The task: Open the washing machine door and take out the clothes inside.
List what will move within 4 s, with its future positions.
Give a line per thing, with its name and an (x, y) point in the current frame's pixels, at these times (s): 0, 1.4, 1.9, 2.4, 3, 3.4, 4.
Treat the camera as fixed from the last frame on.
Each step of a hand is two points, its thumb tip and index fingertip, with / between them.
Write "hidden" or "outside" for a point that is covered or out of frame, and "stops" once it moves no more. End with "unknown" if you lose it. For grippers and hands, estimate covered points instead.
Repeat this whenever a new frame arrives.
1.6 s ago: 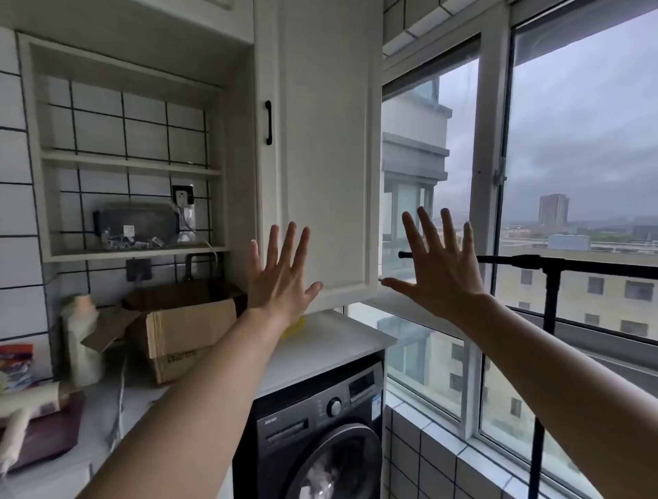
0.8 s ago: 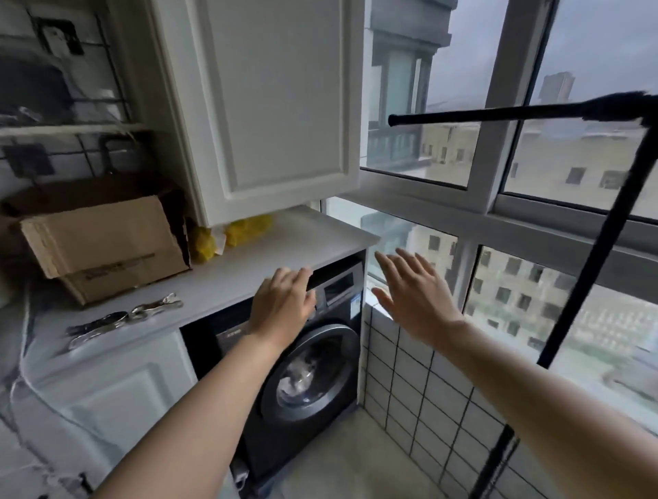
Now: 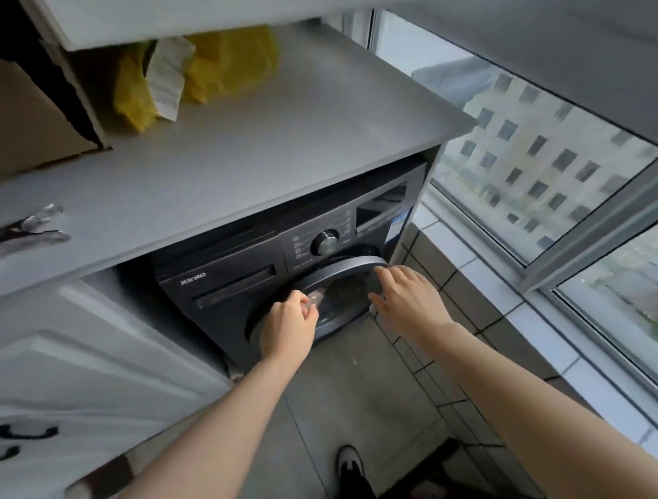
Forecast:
round washing machine door: (329, 298) (321, 314) (333, 372) (298, 418) (258, 431) (261, 442) (231, 417)
left hand: (311, 303)/(307, 307) (336, 299)/(341, 304) (326, 359)/(322, 364) (282, 411)/(282, 412) (225, 443)/(223, 440) (242, 385)/(240, 370) (301, 342)/(297, 324)
right hand: (370, 293)/(379, 273) (371, 295)/(370, 291) (366, 377)/(370, 375) (317, 459)/(311, 441) (241, 494)/(247, 475) (314, 408)/(315, 399) (334, 327)/(330, 308)

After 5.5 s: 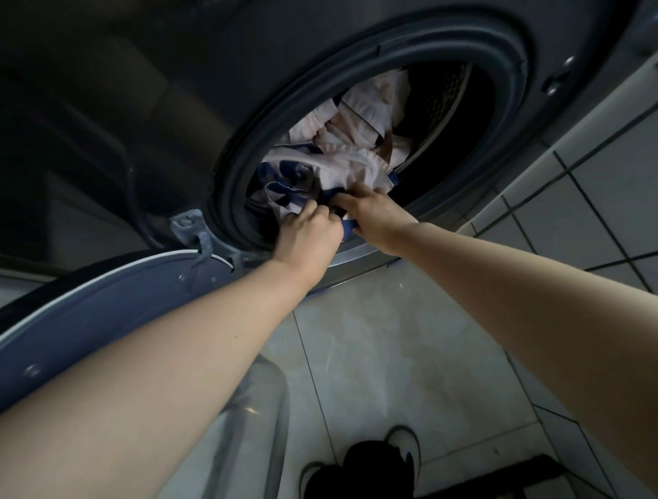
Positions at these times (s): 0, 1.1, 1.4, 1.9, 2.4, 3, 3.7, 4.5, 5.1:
pink garment with navy trim: (331, 165) (387, 280) (389, 289) (397, 282) (391, 281) (391, 295) (383, 331) (402, 427) (384, 439)
left hand: (320, 232)/(316, 241) (334, 266)/(268, 229) (322, 269)/(320, 283) (320, 245)/(286, 222) (300, 229)/(304, 234) (436, 408)/(407, 412) (414, 434)/(384, 409) (399, 492)/(413, 480) outside
right hand: (352, 224)/(331, 199) (536, 413)/(490, 369) (543, 418)/(502, 371) (545, 412)/(501, 375) (527, 411)/(497, 380) (490, 402)/(479, 376) (519, 484)/(488, 441) outside (554, 444)/(520, 461)

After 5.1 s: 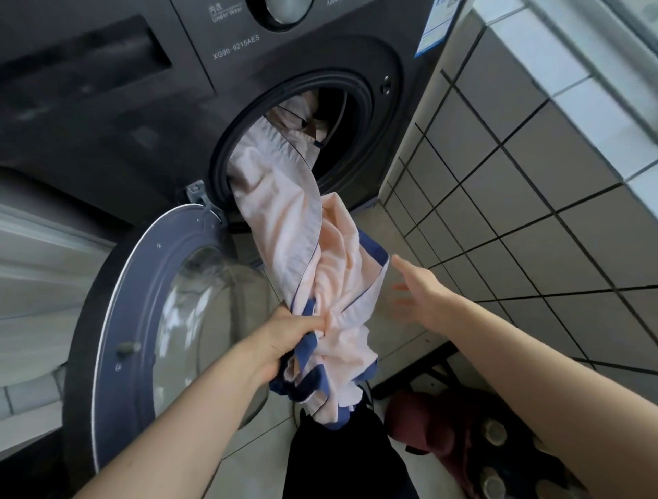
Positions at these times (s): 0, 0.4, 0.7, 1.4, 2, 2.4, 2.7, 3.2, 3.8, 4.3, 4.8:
pink garment with navy trim: (314, 262) (300, 262) (295, 263) (328, 253) (322, 250) (311, 257) (301, 257) (285, 275) (279, 284) (297, 275) (289, 284)
left hand: (324, 330)/(326, 315) (336, 340)/(323, 302) (336, 341)/(325, 313) (280, 270)/(294, 278) (325, 252)/(331, 264) (333, 249)/(330, 267) (314, 269)/(300, 268) (292, 292)/(245, 248) (281, 340)/(291, 288) (318, 310)/(256, 267) (272, 337)/(259, 328)
right hand: (392, 260)/(385, 277) (316, 225)/(300, 253) (298, 281)/(315, 251) (360, 264)/(345, 241) (367, 272)/(342, 227) (347, 307)/(307, 275) (336, 299)/(317, 273) (313, 255)/(315, 189) (291, 259)/(270, 263) (322, 259)/(303, 242) (339, 306)/(288, 268)

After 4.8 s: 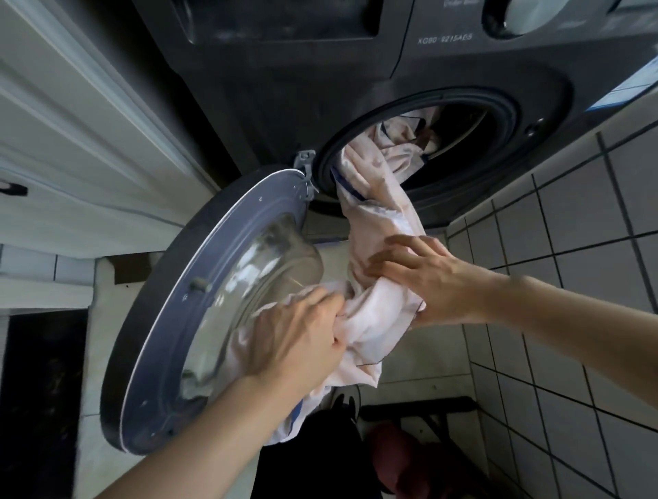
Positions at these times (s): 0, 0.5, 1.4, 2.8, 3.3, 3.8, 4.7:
pink garment with navy trim: (365, 288) (340, 292) (355, 273) (313, 293) (311, 296) (348, 299) (206, 333)
left hand: (331, 333)/(329, 321) (310, 322)/(288, 313) (321, 326)/(312, 249) (301, 352)/(267, 331) (289, 355)/(254, 332) (292, 383)/(272, 269) (219, 360)/(189, 271)
right hand: (401, 330)/(366, 271) (379, 296)/(336, 249) (425, 218)/(419, 208) (339, 272)/(312, 246) unknown

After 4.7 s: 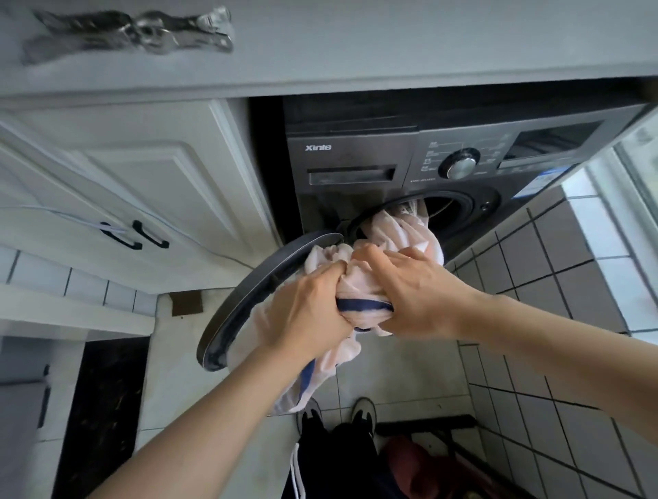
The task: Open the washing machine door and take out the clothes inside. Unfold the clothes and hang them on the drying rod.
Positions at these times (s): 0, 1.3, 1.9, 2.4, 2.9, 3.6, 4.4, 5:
pink garment with navy trim: (355, 293) (258, 257) (238, 268) (230, 265) (282, 248) (291, 305) (203, 201) (242, 46)
left hand: (359, 300)/(349, 276) (189, 247)/(162, 188) (123, 207)/(84, 193) (94, 187)/(49, 178) (175, 243)/(122, 212) (288, 187)/(279, 172) unknown
right hand: (375, 320)/(357, 263) (331, 262)/(327, 213) (374, 281)/(375, 250) (359, 302)/(348, 271) (428, 164)/(418, 153) (351, 164)/(315, 70) (254, 233)/(283, 111) (426, 123)/(431, 104)

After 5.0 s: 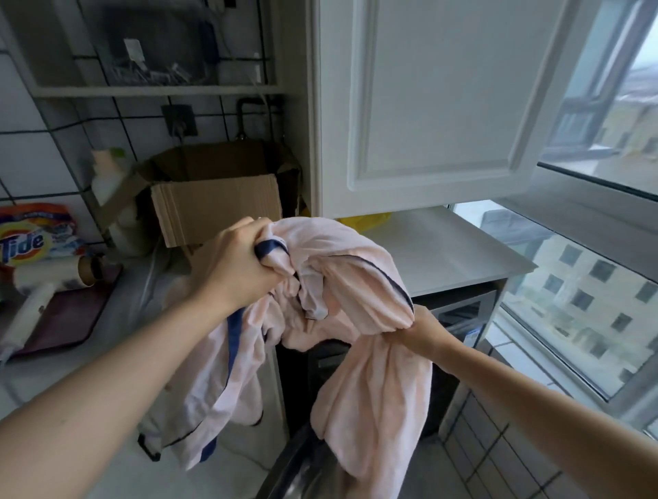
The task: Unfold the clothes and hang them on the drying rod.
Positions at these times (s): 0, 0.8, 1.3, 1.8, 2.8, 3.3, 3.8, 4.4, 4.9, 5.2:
pink garment with navy trim: (324, 324) (444, 196) (526, 103) outside outside outside outside hidden outside outside
left hand: (279, 254)/(265, 257) (401, 131)/(380, 120) outside outside unknown
right hand: (386, 332)/(386, 323) (561, 107)/(582, 99) outside outside unknown

